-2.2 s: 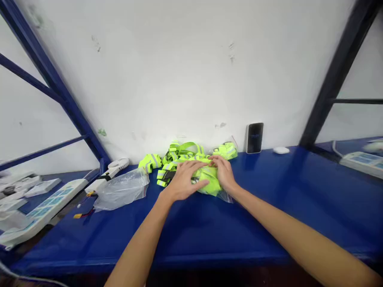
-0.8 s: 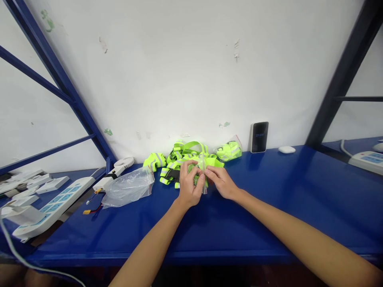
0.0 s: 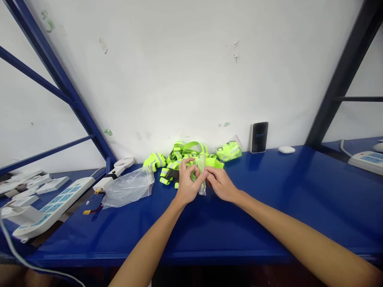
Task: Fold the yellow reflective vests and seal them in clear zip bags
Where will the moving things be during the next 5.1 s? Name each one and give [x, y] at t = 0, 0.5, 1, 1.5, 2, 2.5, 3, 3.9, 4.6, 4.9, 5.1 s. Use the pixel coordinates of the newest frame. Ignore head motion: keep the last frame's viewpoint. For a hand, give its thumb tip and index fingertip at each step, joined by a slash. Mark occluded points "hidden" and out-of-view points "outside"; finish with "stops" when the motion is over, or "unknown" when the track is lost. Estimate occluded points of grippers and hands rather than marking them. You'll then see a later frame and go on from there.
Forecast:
yellow reflective strap vest: [196, 171] [199, 171] [202, 171] [203, 173] [201, 175] [201, 173] [200, 177] [203, 173] [219, 188] [205, 181] [200, 180]
clear zip bag: [200, 175] [201, 175] [201, 176] [202, 177] [201, 177] [200, 172] [198, 177] [202, 175] [166, 257] [110, 213] [113, 169]
left hand: [205, 172]/[199, 178] [204, 171]/[200, 179] [201, 170]/[202, 177] [204, 173]/[204, 178] [202, 171]/[202, 177] [191, 164]/[195, 169] [192, 168]/[195, 163] [210, 182]/[198, 161] [166, 263]/[169, 226] [108, 215]/[116, 186] [112, 179]/[115, 156]
right hand: [204, 172]/[209, 183] [203, 175]/[206, 183] [204, 174]/[208, 183] [202, 174]/[209, 184] [203, 171]/[207, 183] [205, 171]/[209, 173] [206, 175]/[200, 174] [213, 165]/[208, 165] [228, 153]/[226, 152] [213, 160]/[215, 154] [198, 194]/[196, 174]

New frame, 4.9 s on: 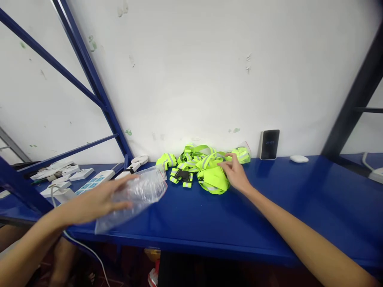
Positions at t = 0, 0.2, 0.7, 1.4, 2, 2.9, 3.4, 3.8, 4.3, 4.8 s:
yellow reflective strap vest: [214, 177] [209, 176] [203, 165] [205, 165] [214, 160] stops
clear zip bag: [135, 198] [136, 163] [142, 178] [143, 181] stops
yellow reflective strap vest: [241, 155] [241, 155] [241, 155] [241, 155] [237, 157] [214, 180] [213, 179] [211, 186] [209, 188] [209, 189]
clear zip bag: [242, 153] [242, 153] [242, 153] [242, 153] [236, 155] [215, 177] [213, 175] [213, 181] [212, 183] [213, 184]
left hand: [133, 199]/[137, 178] [135, 171]/[137, 153] [144, 163]/[146, 158] unknown
right hand: [221, 163]/[223, 157] [205, 192]/[204, 174] [209, 174]/[209, 174] [210, 156]/[210, 153] [245, 157]/[240, 154] [232, 171]/[230, 170] [226, 172]/[230, 177] [219, 182]/[225, 188] [217, 184]/[218, 192] [217, 186]/[216, 194]

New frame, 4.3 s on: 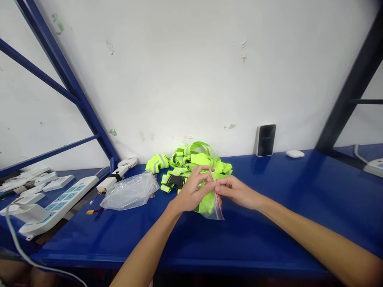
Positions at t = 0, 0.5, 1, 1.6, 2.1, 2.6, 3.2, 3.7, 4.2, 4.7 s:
yellow reflective strap vest: [206, 199] [205, 202] [207, 194] [215, 185] [216, 192] [217, 190] [227, 186] [218, 200] stops
clear zip bag: [212, 201] [210, 203] [210, 191] [219, 183] [222, 192] [216, 194] [151, 258] [122, 183] [136, 193] [134, 193]
left hand: [217, 183]/[211, 191] [221, 193]/[208, 194] [210, 182]/[205, 188] [220, 193]/[216, 179] [231, 213]/[220, 188] [218, 209]/[208, 175] [155, 263]/[162, 217] [124, 164]/[130, 157] [142, 186]/[144, 180] [148, 179]/[147, 167]
right hand: [216, 190]/[217, 199] [215, 193]/[215, 201] [218, 184]/[225, 191] [222, 177]/[219, 180] [224, 194]/[224, 193] [225, 178]/[230, 183] [240, 152]/[244, 157] [219, 181]/[217, 172] [216, 182]/[217, 174] [230, 183]/[224, 173]

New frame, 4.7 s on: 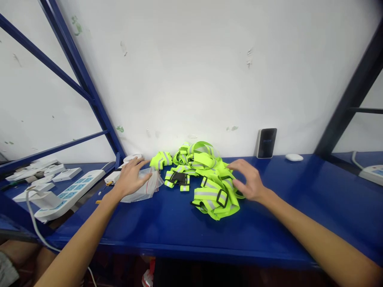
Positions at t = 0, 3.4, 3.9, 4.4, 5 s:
yellow reflective strap vest: [218, 194] [232, 211] [202, 194] [178, 186] [210, 199]
left hand: [154, 174]/[153, 163] [224, 194]/[227, 176] unknown
right hand: [231, 179]/[226, 170] [235, 156]/[225, 163] [234, 161]/[228, 161] [261, 154]/[260, 168] [219, 167]/[214, 138]

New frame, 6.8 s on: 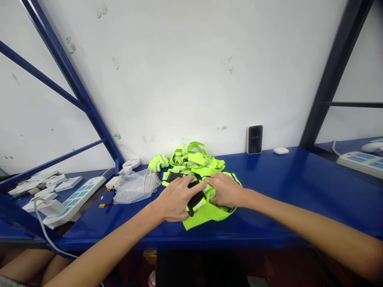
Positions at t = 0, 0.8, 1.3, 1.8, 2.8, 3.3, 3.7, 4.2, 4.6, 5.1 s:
yellow reflective strap vest: [209, 201] [214, 202] [203, 201] [198, 199] [200, 188] [186, 195] [186, 195] [198, 192] stops
left hand: [193, 208]/[206, 187] [188, 161]/[203, 165] unknown
right hand: [209, 197]/[208, 189] [203, 187]/[199, 178] [188, 175]/[188, 166] [185, 178]/[180, 168] [204, 154]/[202, 152] [208, 165]/[192, 161] [203, 166]/[195, 160] [207, 161]/[206, 163] [208, 166]/[204, 153] [208, 168]/[202, 169]

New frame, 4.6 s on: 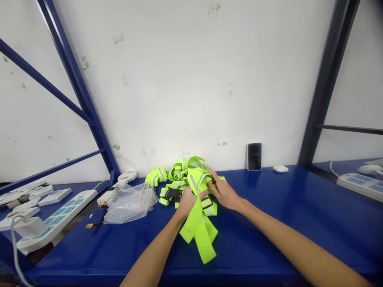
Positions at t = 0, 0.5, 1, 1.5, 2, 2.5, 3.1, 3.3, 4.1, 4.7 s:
yellow reflective strap vest: [199, 207] [200, 209] [204, 203] [206, 200] [209, 203] [208, 209] [208, 199] [211, 179] [210, 191] [206, 189]
left hand: [209, 195]/[204, 185] [198, 185]/[192, 171] [200, 186]/[183, 170] [201, 186]/[200, 179] [199, 186]/[198, 177] [205, 190]/[197, 174] [203, 187]/[196, 177] [206, 189]/[194, 174] [205, 198]/[204, 188] [213, 201]/[199, 179]
right hand: [210, 183]/[206, 169] [210, 185]/[204, 186] [207, 182]/[206, 180] [207, 187]/[212, 163] [206, 192]/[208, 177] [209, 199]/[204, 171] [209, 184]/[206, 171] [218, 172]/[220, 162] [215, 179]/[207, 183] [215, 176]/[211, 182]

